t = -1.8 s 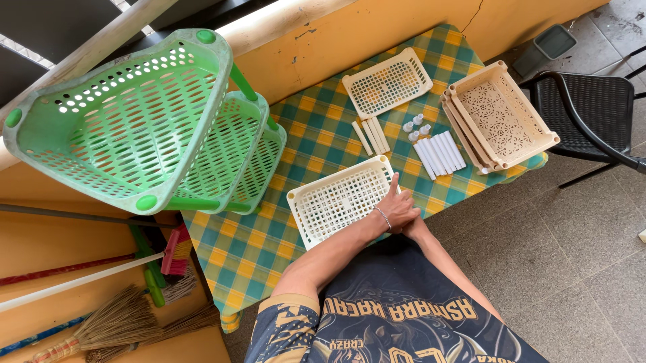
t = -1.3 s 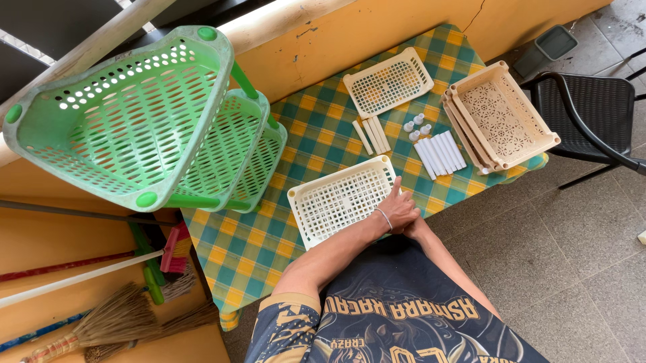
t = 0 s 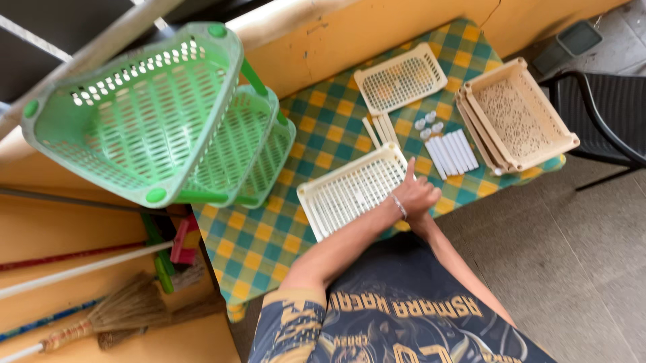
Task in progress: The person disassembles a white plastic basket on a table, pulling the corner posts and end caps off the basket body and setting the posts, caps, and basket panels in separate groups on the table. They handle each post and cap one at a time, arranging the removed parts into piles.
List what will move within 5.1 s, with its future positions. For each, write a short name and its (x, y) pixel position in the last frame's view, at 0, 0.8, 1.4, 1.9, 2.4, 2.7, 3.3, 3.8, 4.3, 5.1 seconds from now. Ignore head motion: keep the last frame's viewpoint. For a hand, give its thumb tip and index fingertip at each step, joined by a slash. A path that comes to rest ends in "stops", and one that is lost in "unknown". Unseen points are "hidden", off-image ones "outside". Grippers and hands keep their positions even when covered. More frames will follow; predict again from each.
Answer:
cream perforated plastic basket: (355, 194) (355, 201) (358, 197) (354, 198) (361, 197) (359, 200) (385, 164) (417, 96) (401, 73) (401, 80)
left hand: (424, 200)/(423, 198) (411, 213)/(411, 194) (320, 231)/(312, 219) (303, 207)/(304, 212) (313, 196)/(307, 182) (316, 201)/(308, 193) (305, 189)/(298, 188) (317, 231)/(310, 233) (323, 238)/(319, 246) (315, 240)/(315, 249)
right hand: (383, 210)/(387, 189) (416, 184)/(406, 189) (411, 188)/(401, 188) (400, 194)/(393, 184) (408, 193)/(400, 184) (408, 193)/(398, 185) (433, 172)/(430, 165) (462, 106)/(462, 100) (440, 66)/(435, 65) (435, 76)/(434, 76)

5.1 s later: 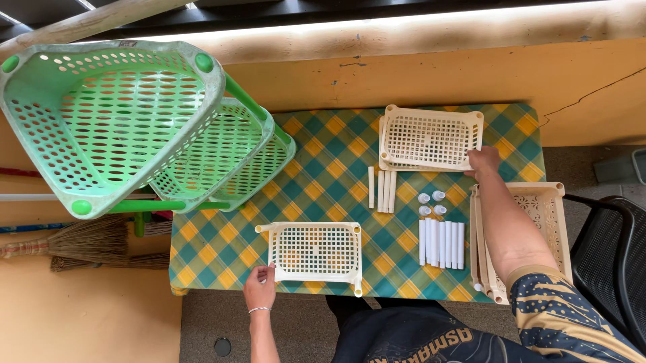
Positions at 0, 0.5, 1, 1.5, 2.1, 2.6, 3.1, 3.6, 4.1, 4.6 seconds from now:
left hand: (272, 264)/(269, 271) (274, 264)/(270, 270) (274, 264)/(271, 271) (287, 261)/(281, 265) (282, 240)/(284, 246) (274, 259)/(278, 243) (295, 253)/(287, 241) (293, 262)/(292, 252) stops
right hand: (468, 151)/(468, 150) (466, 152)/(469, 148) (469, 147)/(481, 135) (466, 172)/(481, 161) (391, 242)/(390, 238) (393, 271)/(393, 263) (267, 279)/(287, 268) (268, 266)/(273, 262) (264, 268)/(267, 264) (261, 265)/(271, 263)

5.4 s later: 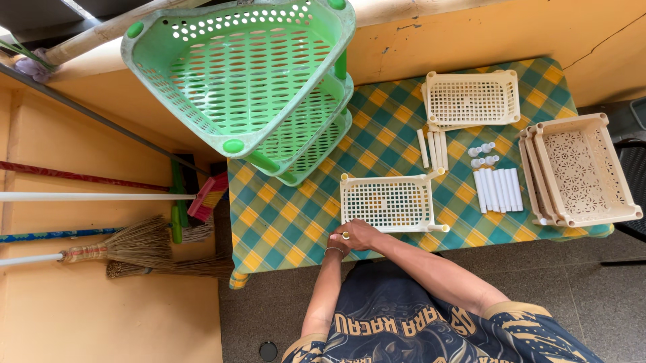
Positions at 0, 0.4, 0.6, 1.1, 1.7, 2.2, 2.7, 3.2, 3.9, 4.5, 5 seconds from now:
cream plastic post: (345, 235) (331, 204) (387, 184) (484, 186) (457, 154) (455, 145) stops
left hand: (359, 232)/(355, 227) (365, 226)/(355, 222) (364, 226)/(350, 221) (353, 227)/(348, 225) (429, 248)/(418, 227) (422, 236)/(415, 224) (421, 231)/(413, 213) (421, 230)/(425, 204) (425, 235)/(426, 206) (425, 228)/(428, 203) (427, 236)/(426, 206)
right hand: (331, 239)/(335, 238) (315, 211)/(329, 212) (374, 175)/(378, 186) (479, 186)/(478, 183) (441, 149)/(447, 157) (441, 157)/(439, 155) (412, 234)/(418, 232) (411, 221)/(417, 231) (412, 230)/(420, 233) (412, 226)/(419, 232) (419, 241)/(427, 240)

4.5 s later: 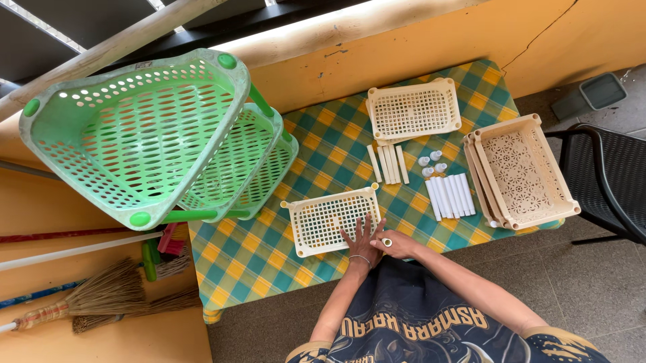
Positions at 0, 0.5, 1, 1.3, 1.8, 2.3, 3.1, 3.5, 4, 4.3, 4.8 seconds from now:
cream plastic post: (387, 242) (387, 246) (402, 189) (410, 176) (401, 165) stops
cream plastic post: (373, 188) (373, 188) (373, 188) (373, 188) (373, 188) (373, 188) (373, 188) (373, 191) (359, 177) (389, 177) (403, 159)
left hand: (385, 241)/(384, 216) (388, 249)/(383, 219) (388, 240)/(381, 218) (381, 249)/(377, 219) (378, 262)/(364, 240) (384, 255)/(370, 243) (378, 208)/(360, 191) (381, 206)/(365, 189) (385, 201)/(362, 181) (383, 204)/(363, 189) (368, 208)/(351, 196)
right hand: (370, 243)/(379, 246) (378, 256)/(387, 253) (397, 199)/(394, 198) (398, 179)/(409, 183) (378, 172)/(397, 172) (385, 169)/(390, 166) (354, 189)/(363, 196) (355, 197)/(362, 201) (353, 192)/(359, 192) (379, 179)/(386, 183) (386, 182)/(400, 180)

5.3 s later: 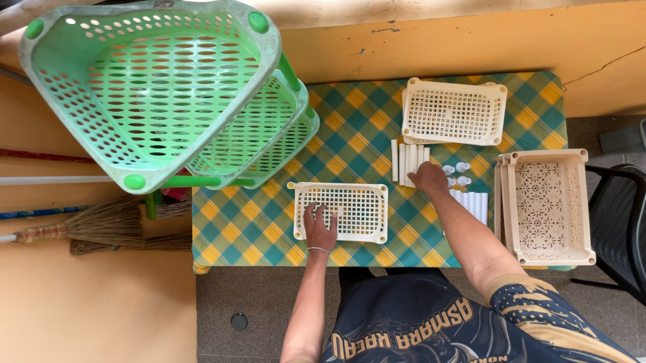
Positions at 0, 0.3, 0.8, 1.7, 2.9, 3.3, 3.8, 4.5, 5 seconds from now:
cream plastic post: (294, 186) (294, 186) (294, 187) (298, 186) (301, 187) (302, 187) (300, 188) (306, 173) (425, 177)
left hand: (335, 215)/(326, 207) (305, 203)/(295, 196) (313, 195)/(293, 178) (316, 190)/(310, 181) (318, 193)/(314, 182) (317, 190)/(311, 182) (315, 188)/(309, 181) (315, 183)/(307, 177) (309, 184)/(299, 181)
right hand: (406, 174)/(419, 173) (386, 162)/(392, 164) (300, 196)/(305, 178) (294, 184)/(303, 190) (293, 183)/(303, 190) (291, 185)/(300, 191) (289, 197)/(301, 198) (301, 177)/(303, 174) (412, 180)/(426, 187)

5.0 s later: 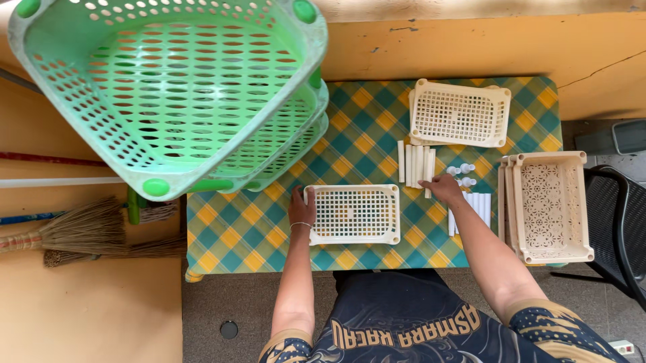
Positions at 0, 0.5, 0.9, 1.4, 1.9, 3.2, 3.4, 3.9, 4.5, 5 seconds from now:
cream perforated plastic basket: (352, 214) (352, 214) (347, 212) (347, 213) (356, 224) (349, 224) (333, 216) (341, 201) (332, 213) (334, 214)
short cream plastic leg: hidden hidden hidden (376, 181) (374, 196) (370, 211) (383, 211) (433, 192) (425, 201) (423, 202)
left hand: (312, 186)/(301, 182) (344, 210)/(336, 204) (398, 220)/(382, 207) (374, 217)/(368, 212) (352, 229)/(353, 225) (345, 244)/(345, 235) (335, 240)/(336, 231) (349, 247)/(353, 240) (330, 263)/(335, 258) (331, 255)/(322, 240)
right hand: (415, 181)/(428, 187) (412, 177)/(422, 179) (415, 175)/(421, 177) (410, 175)/(408, 175) (361, 204)/(362, 188) (356, 216)/(359, 200) (368, 215)/(369, 200) (434, 188)/(437, 185) (423, 205)/(429, 199) (422, 211)/(431, 195)

